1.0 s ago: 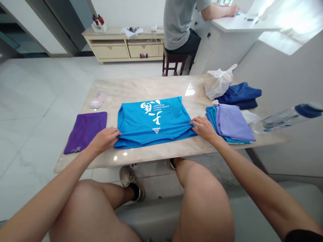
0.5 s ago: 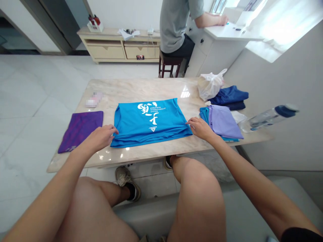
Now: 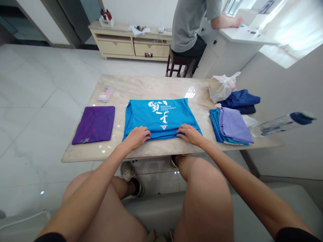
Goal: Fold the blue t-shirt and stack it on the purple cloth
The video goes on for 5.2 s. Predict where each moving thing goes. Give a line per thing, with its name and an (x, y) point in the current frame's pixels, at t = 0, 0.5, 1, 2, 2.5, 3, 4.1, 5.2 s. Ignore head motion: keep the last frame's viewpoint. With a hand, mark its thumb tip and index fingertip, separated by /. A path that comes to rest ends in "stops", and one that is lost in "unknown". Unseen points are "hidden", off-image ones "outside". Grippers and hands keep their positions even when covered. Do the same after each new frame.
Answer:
blue printed t-shirt: (161, 120) (158, 121) (158, 125) (154, 133) (159, 132) (159, 132) (158, 133) (141, 136)
left hand: (149, 138)/(149, 137) (147, 134)/(147, 123) (145, 140)/(138, 127) (148, 132)/(146, 123) (143, 129)/(142, 120) (155, 126)/(154, 121) (191, 143)/(189, 144) (122, 146)/(119, 140)
right hand: (176, 135)/(175, 135) (181, 128)/(179, 124) (183, 134)/(182, 125) (189, 107)/(188, 104) (196, 117)/(196, 112) (196, 117)/(194, 113) (181, 116)/(184, 118) (141, 112)/(139, 110)

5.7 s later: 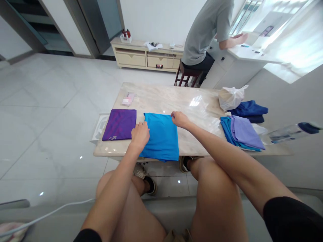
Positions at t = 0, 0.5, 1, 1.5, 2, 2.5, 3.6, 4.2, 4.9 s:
blue printed t-shirt: (161, 136) (162, 137) (161, 136) (160, 137) (161, 136) (161, 136) (161, 135) (161, 138) (159, 123)
left hand: (148, 130)/(145, 126) (150, 139)/(149, 129) (146, 146)/(145, 140) (148, 147)/(142, 146) (159, 145)/(157, 128) (151, 139)/(150, 126) (152, 128)/(143, 134) (155, 128)/(146, 134) (138, 119)/(137, 123)
right hand: (173, 117)/(170, 116) (165, 117)/(166, 118) (159, 117)/(156, 117) (146, 116)/(144, 111) (171, 114)/(172, 113) (162, 123)/(160, 115) (175, 135)/(177, 137) (173, 135)/(179, 138) (183, 118)/(187, 127)

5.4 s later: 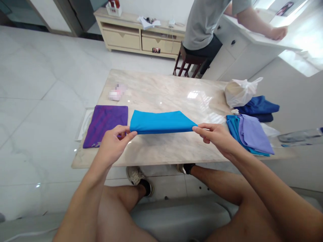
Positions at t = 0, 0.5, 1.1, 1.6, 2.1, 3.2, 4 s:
blue printed t-shirt: (161, 122) (165, 136) (168, 147) (171, 147) (172, 144) (173, 148) (176, 153)
left hand: (136, 133)/(135, 134) (145, 133)/(141, 139) (152, 140)/(144, 142) (159, 135)/(154, 134) (160, 133)/(160, 128) (123, 122)/(126, 122) (169, 154)/(160, 168)
right hand: (190, 128)/(191, 133) (185, 134)/(186, 138) (182, 140)/(189, 142) (184, 141)/(191, 143) (186, 140)/(184, 135) (185, 148)/(186, 146) (179, 162)/(178, 158)

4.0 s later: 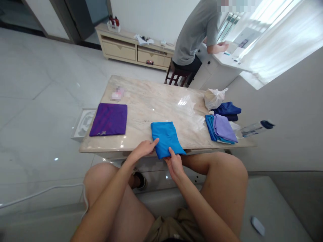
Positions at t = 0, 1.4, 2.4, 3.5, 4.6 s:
blue printed t-shirt: (166, 139) (107, 107) (111, 124) stops
left hand: (161, 140)/(154, 152) (92, 120)/(89, 118) (127, 169)/(124, 159) (143, 205)/(145, 191) (143, 206)/(144, 191)
right hand: (168, 146)/(168, 146) (116, 125)/(125, 121) (214, 180)/(206, 177) (202, 201)/(202, 189) (211, 203)/(213, 193)

